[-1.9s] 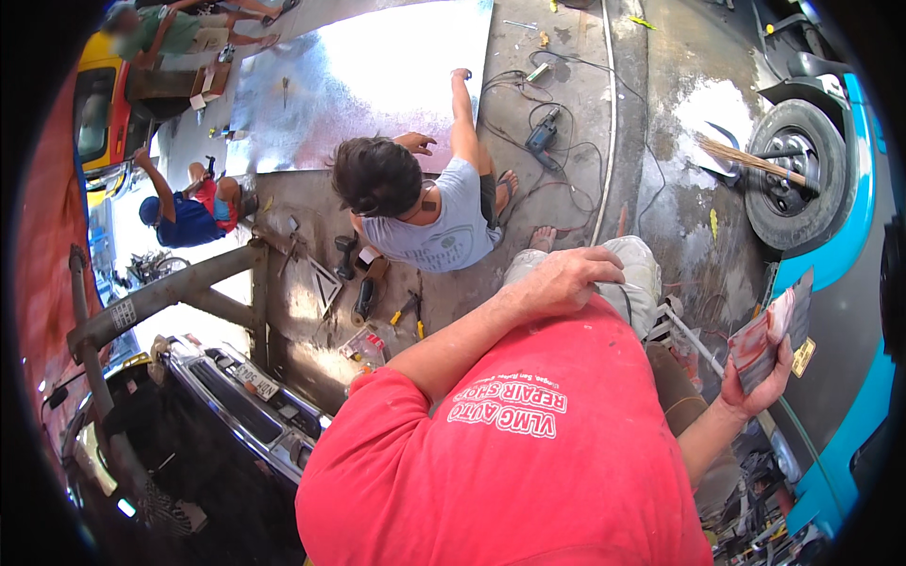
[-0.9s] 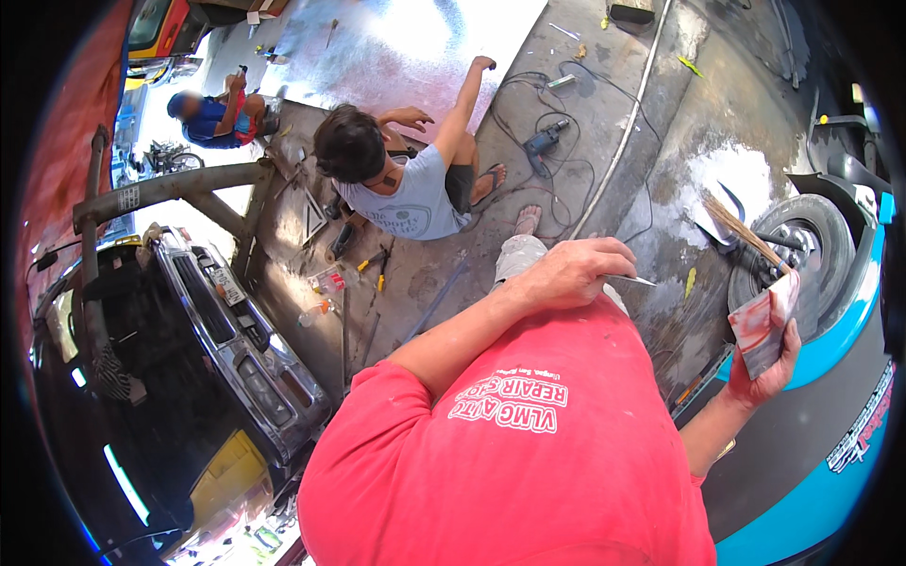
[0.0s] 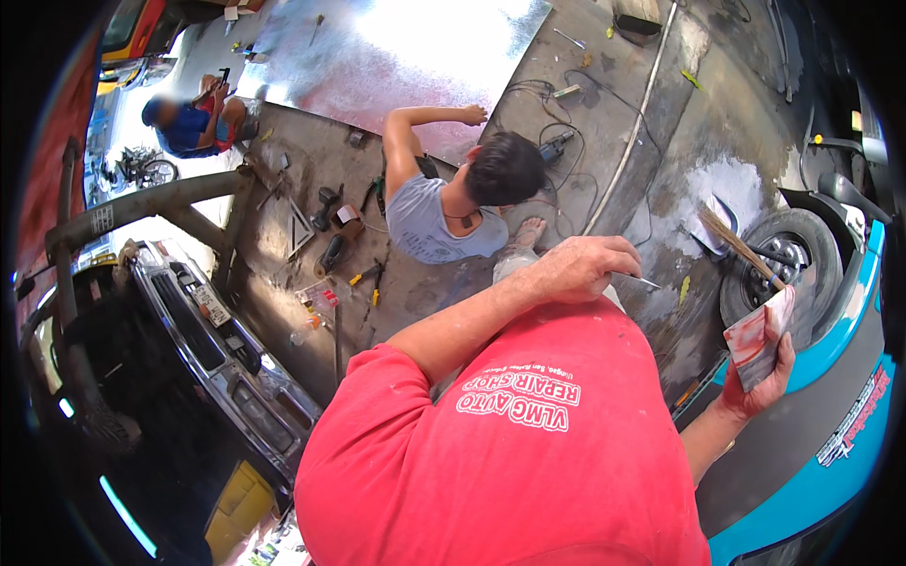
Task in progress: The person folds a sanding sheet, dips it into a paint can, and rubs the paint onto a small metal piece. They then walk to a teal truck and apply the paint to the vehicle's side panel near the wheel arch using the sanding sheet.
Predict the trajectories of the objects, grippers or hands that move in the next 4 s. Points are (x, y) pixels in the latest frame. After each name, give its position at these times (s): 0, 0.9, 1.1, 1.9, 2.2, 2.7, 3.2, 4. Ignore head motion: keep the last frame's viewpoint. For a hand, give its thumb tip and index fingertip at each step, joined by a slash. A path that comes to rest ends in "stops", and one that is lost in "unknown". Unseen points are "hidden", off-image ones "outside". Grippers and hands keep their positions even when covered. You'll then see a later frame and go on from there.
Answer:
flat metal putty spreader: (759, 337) (793, 368) (794, 367) (789, 370) (789, 370) (787, 375) (786, 378) (787, 427)
flat metal putty spreader: (633, 279) (697, 330) (697, 328) (687, 323) (690, 324) (694, 327) (691, 323) (734, 370)
left hand: (606, 275)/(635, 274) (669, 324)/(697, 328) (667, 322)/(696, 327) (655, 314)/(685, 320) (658, 316)/(688, 322) (664, 317)/(691, 323) (662, 316)/(689, 322) (717, 360)/(737, 367)
right hand: (787, 344)/(780, 306) (812, 378)/(812, 343) (810, 379)/(809, 342) (805, 383)/(804, 345) (804, 381)/(804, 346) (802, 387)/(803, 352) (800, 391)/(801, 354) (797, 439)/(804, 413)

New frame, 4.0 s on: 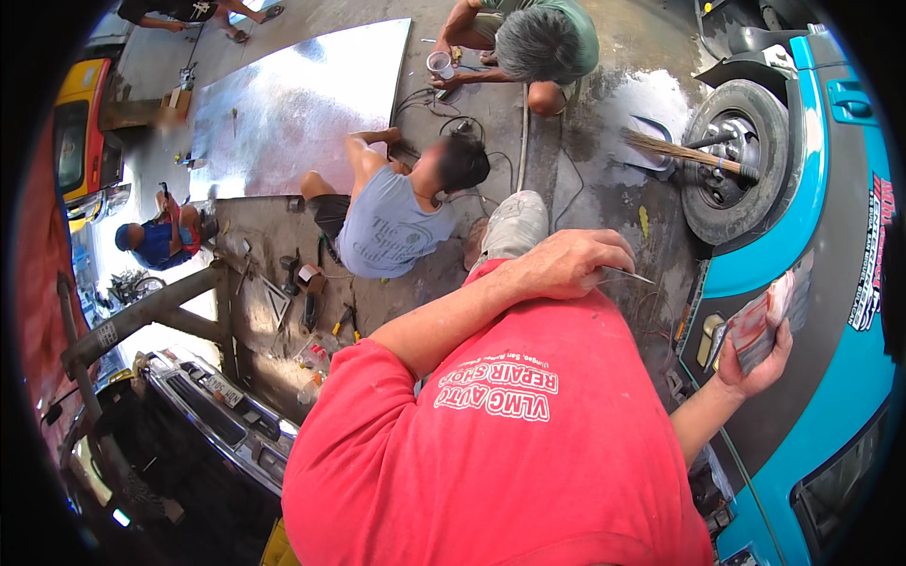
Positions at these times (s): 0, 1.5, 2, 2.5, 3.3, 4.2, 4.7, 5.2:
flat metal putty spreader: (762, 320) (809, 134) (805, 142) (813, 146) (827, 155) (816, 174) (829, 188) (815, 151)
flat metal putty spreader: (626, 275) (719, 151) (749, 166) (773, 131) (855, 200) (791, 180) (779, 160) (808, 136)
left hand: (594, 271)/(627, 269) (702, 174)/(718, 148) (728, 173)/(750, 166) (767, 140)/(796, 136) (845, 227)/(858, 222) (798, 209)/(810, 211) (778, 182)/(786, 178) (820, 179)/(826, 178)
right hand: (786, 331)/(780, 291) (827, 141)/(802, 111) (820, 149)/(799, 125) (830, 152)/(808, 127) (833, 180)/(821, 155) (832, 176)/(816, 161) (840, 187)/(823, 157) (833, 160)/(819, 146)

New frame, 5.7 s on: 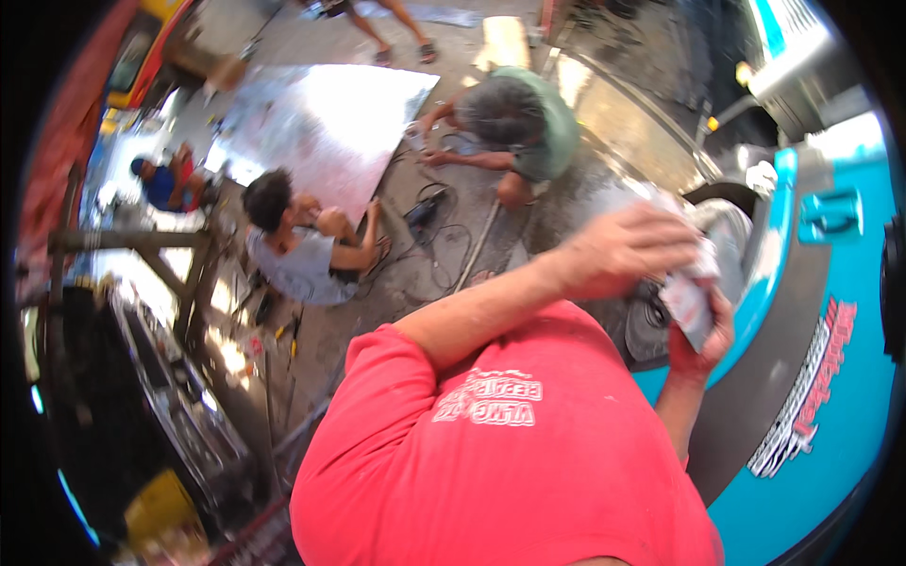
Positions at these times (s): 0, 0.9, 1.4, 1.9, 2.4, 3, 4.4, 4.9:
flat metal putty spreader: (691, 303) (757, 290) (747, 280) (732, 264) (736, 307) (744, 287) (723, 282) (736, 314)
flat metal putty spreader: (677, 229) (684, 278) (669, 296) (657, 243) (677, 239) (681, 242) (645, 268) (651, 245)
left hand: (669, 277)/(713, 259) (669, 325)/(697, 317) (644, 307)/(653, 298) (663, 297)/(682, 294) (673, 285)/(705, 273) (693, 306)/(714, 303) (647, 320)/(656, 318) (659, 278)/(683, 271)
right hand: (718, 303)/(704, 276) (771, 291)/(753, 265) (760, 289)/(751, 264) (754, 264)/(737, 246) (747, 307)/(739, 268) (761, 297)/(749, 277) (738, 282)/(725, 265) (750, 314)/(740, 279)

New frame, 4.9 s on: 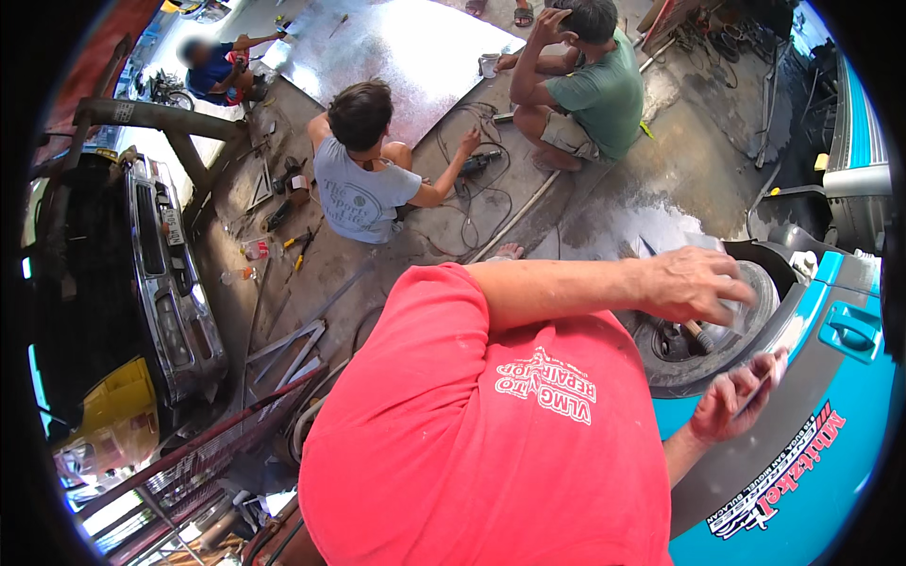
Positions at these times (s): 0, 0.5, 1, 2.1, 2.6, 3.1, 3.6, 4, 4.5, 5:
flat metal putty spreader: (760, 385) (774, 352) hidden (787, 375) (771, 377) (765, 355) (759, 384) (760, 362) (769, 363) (780, 363)
flat metal putty spreader: (722, 293) (763, 262) (780, 380) (763, 380) (739, 327) (717, 309) (718, 290) (776, 271) (792, 386) (744, 290)
left hand: (718, 327)/(741, 329) (752, 322)/(769, 327) (738, 408)/(760, 426) (723, 432)/(742, 443) (715, 363)/(725, 359) (700, 356)/(716, 363) (706, 331)/(727, 329) (761, 313)/(784, 327) (748, 430)/(774, 439) (730, 333)/(740, 323)
right hand: (770, 389)/(776, 355) (785, 373)/(778, 348) (759, 380)/(783, 370) (789, 395)/(788, 368) (785, 395)/(782, 364) (781, 365)/(775, 345) (767, 397)/(770, 357) (770, 382)/(774, 357) (792, 387)/(788, 353) (795, 382)/(794, 342)

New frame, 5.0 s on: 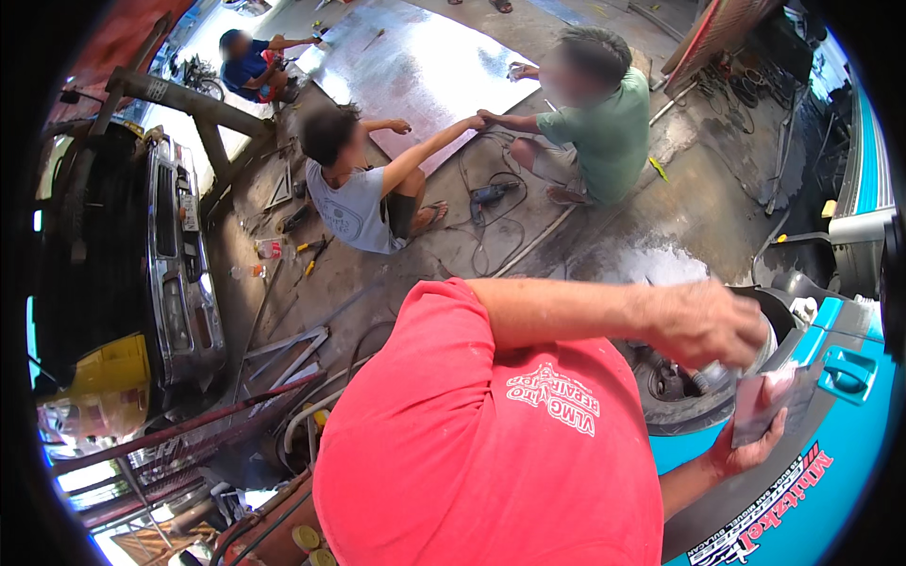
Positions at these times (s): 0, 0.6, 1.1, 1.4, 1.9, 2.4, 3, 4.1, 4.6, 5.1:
flat metal putty spreader: (769, 400) (773, 397) (762, 410) (755, 400) (757, 403) (760, 406) (764, 395) (757, 375) (718, 384) (756, 377)
flat metal putty spreader: (736, 328) (723, 354) (708, 371) (760, 301) (763, 411) (750, 366) (691, 349) (715, 339) (729, 309) (773, 304)
left hand: (720, 368)/(730, 358) (695, 396)/(716, 401) (683, 386)/(697, 384) (748, 342)/(767, 349) (711, 439)/(733, 454) (715, 391)/(744, 406) (679, 383)/(691, 386) (696, 384)/(711, 392) (710, 343)/(743, 344) (749, 351)/(770, 363)
right hand: (783, 418)/(784, 381) (783, 410)/(782, 387) (763, 426)/(767, 401) (764, 415)/(770, 390) (778, 424)/(783, 395) (767, 416)/(768, 383) (778, 402)/(773, 380) (775, 383)/(771, 366) (745, 393)/(742, 365) (773, 406)/(771, 379)

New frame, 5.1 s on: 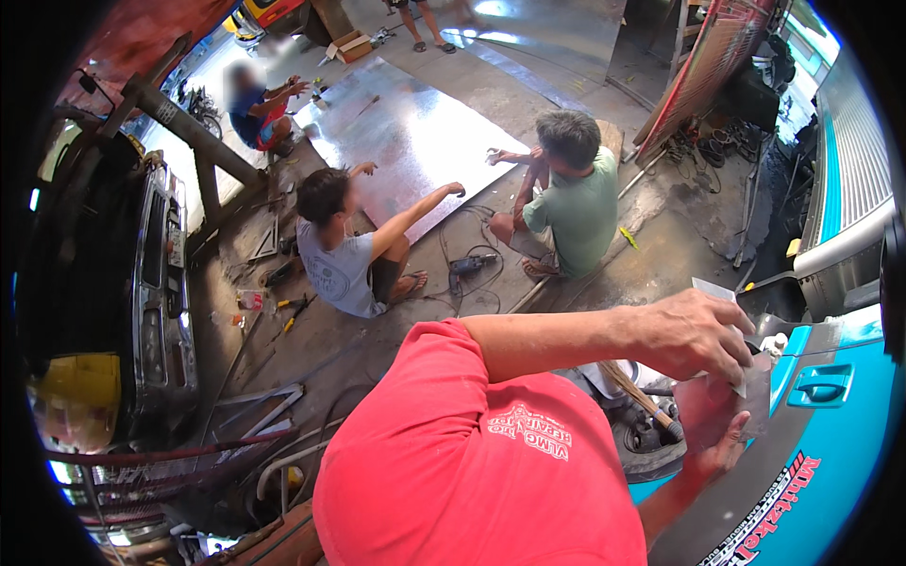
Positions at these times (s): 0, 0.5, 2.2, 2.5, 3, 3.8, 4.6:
flat metal putty spreader: (723, 400) hidden (739, 426) (727, 408) (707, 412) (724, 421) (711, 404)
flat metal putty spreader: (723, 325) (732, 399) (702, 328) (689, 365) (708, 354) (679, 381) (684, 332)
left hand: (708, 369)/(728, 375) (699, 440)/(719, 447) (693, 379)/(704, 379) (676, 409)/(690, 411) (685, 390)/(715, 393) (675, 408)/(693, 418) (679, 366)/(707, 373)
right hand: (743, 420)/(739, 400) (754, 412)/(747, 390) (753, 436)/(752, 412) (742, 417)/(738, 401) (723, 427)/(723, 402) (737, 427)/(736, 412) (736, 410)/(729, 384)

